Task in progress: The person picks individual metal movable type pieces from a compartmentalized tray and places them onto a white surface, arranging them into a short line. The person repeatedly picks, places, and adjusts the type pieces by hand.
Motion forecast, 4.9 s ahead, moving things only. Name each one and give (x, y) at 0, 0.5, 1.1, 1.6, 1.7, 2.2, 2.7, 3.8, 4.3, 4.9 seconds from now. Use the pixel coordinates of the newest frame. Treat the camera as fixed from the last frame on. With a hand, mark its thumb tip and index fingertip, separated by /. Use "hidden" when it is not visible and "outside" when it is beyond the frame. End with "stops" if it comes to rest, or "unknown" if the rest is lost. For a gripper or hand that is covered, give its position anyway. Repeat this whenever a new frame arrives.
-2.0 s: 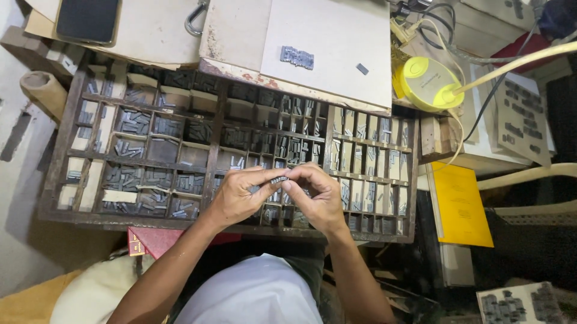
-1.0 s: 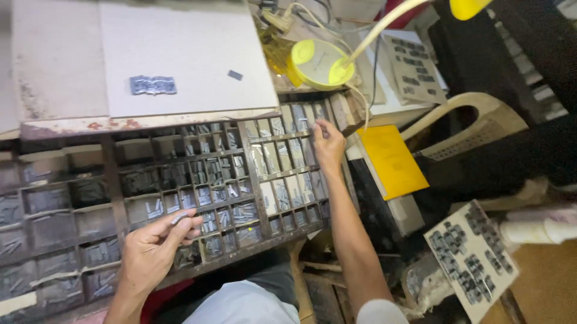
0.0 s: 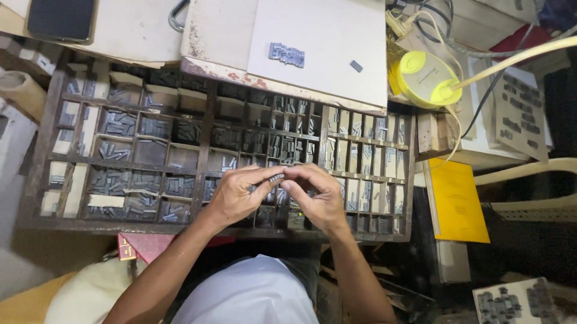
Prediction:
short row of metal type pieces: (277, 177) (277, 179) (280, 185) (277, 184) (278, 185) (253, 175) (252, 178) (258, 182) (252, 179) (265, 185)
left hand: (278, 177)/(289, 167) (277, 180)/(288, 168) (279, 184)/(291, 173) (280, 185)/(290, 174) (280, 186)/(290, 175) (261, 179)/(265, 172) (261, 182)/(267, 175) (267, 186)/(273, 177) (256, 177)/(265, 167) (264, 186)/(276, 177)
right hand: (281, 181)/(282, 171) (279, 181)/(280, 173) (284, 186)/(286, 181) (285, 187)/(287, 183) (286, 187)/(287, 183) (377, 161)/(374, 158) (394, 132)/(393, 130) (323, 175)/(336, 166) (282, 179)/(287, 170) (277, 180)/(283, 174)

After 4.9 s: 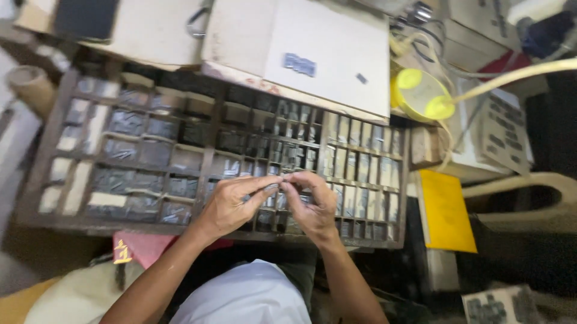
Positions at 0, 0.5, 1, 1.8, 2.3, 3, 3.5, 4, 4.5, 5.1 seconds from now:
short row of metal type pieces: (272, 185) (259, 189) (260, 190) (262, 192) (262, 194) (264, 193) (266, 192) (263, 193) (283, 164) (288, 140)
left hand: (271, 186)/(284, 177) (263, 193)/(269, 181) (265, 195)/(271, 182) (268, 197)/(272, 185) (268, 197)/(273, 186) (270, 197)/(275, 186) (271, 197)/(277, 184) (268, 195)/(274, 185) (283, 163)/(296, 154) (283, 143)/(299, 131)
right hand: (283, 181)/(289, 176) (347, 190)/(354, 182) (350, 188)/(356, 180) (364, 198)/(370, 191) (358, 192)/(364, 186) (357, 193)/(363, 187) (355, 185)/(360, 180) (334, 176)/(334, 168) (301, 169)/(299, 163) (290, 145)/(292, 135)

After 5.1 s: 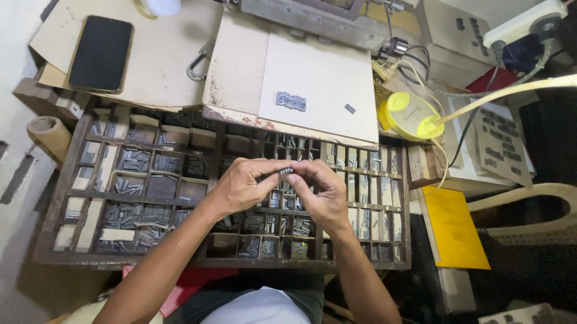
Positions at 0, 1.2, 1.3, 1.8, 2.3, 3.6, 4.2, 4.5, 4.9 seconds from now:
short row of metal type pieces: (286, 171) (292, 200) (293, 198) (289, 198) (291, 175) (297, 185) (284, 188) (288, 188) (290, 190)
left hand: (282, 174)/(296, 162) (290, 198)/(302, 195) (292, 197)/(303, 194) (291, 194)/(300, 191) (296, 178)/(306, 174) (298, 186)/(310, 179) (291, 194)/(300, 191) (293, 193)/(302, 192) (295, 194)/(305, 192)
right hand: (288, 176)/(289, 167) (299, 198)/(299, 195) (302, 198)/(302, 194) (298, 199)/(299, 193) (334, 161)/(333, 161) (311, 186)/(326, 170) (371, 185)/(378, 179) (384, 176)/(390, 171) (386, 180)/(392, 174)

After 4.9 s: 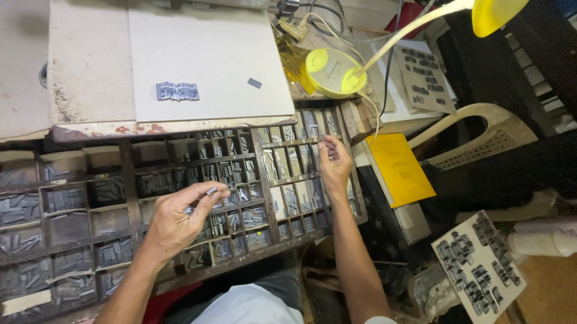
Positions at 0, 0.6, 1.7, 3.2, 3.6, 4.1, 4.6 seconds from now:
left hand: (219, 193)/(229, 188) (217, 195)/(228, 187) (209, 185)/(225, 170) (218, 191)/(233, 176) (206, 189)/(217, 178) (200, 187)/(208, 177) (204, 191)/(209, 180)
right hand: (322, 145)/(327, 137) (294, 142)/(295, 135) (221, 187)/(218, 180) (220, 196)/(218, 183) (212, 189)/(210, 182) (211, 189)/(210, 178) (224, 183)/(224, 179)

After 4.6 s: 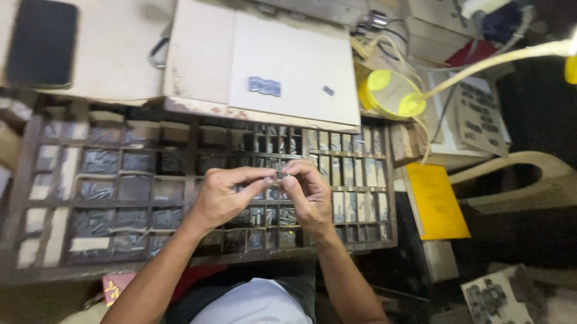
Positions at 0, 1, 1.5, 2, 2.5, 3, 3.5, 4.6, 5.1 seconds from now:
short row of metal type pieces: (270, 178) (224, 203) (246, 205) (250, 202) (271, 198) (267, 200) (267, 200) (237, 224) (242, 211)
left hand: (267, 179)/(274, 170) (228, 209)/(230, 200) (250, 208)/(254, 201) (255, 206)/(256, 198) (267, 199)/(275, 189) (263, 202)/(272, 190) (261, 201)/(272, 189) (234, 228)/(240, 217) (238, 211)/(246, 201)
right hand: (285, 176)/(285, 172) (260, 186)/(269, 168) (283, 194)/(290, 180) (386, 180)/(389, 172) (276, 207)/(275, 195) (266, 203)/(267, 194) (265, 203)/(266, 194) (215, 197)/(215, 190) (245, 212)/(242, 204)

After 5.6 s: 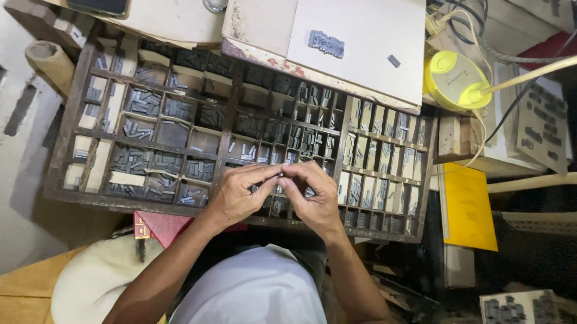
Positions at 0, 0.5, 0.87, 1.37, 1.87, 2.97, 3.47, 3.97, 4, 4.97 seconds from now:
left hand: (277, 176)/(291, 165) (269, 186)/(279, 174) (262, 193)/(268, 181) (261, 193)/(264, 183) (266, 176)/(267, 160) (299, 86)/(303, 61) (296, 79)/(301, 59) (283, 63)/(296, 62) (284, 62)/(294, 65) (284, 68)/(278, 70)
right hand: (279, 176)/(281, 168) (277, 184)/(276, 179) (319, 183)/(320, 177) (342, 213)/(340, 206) unknown

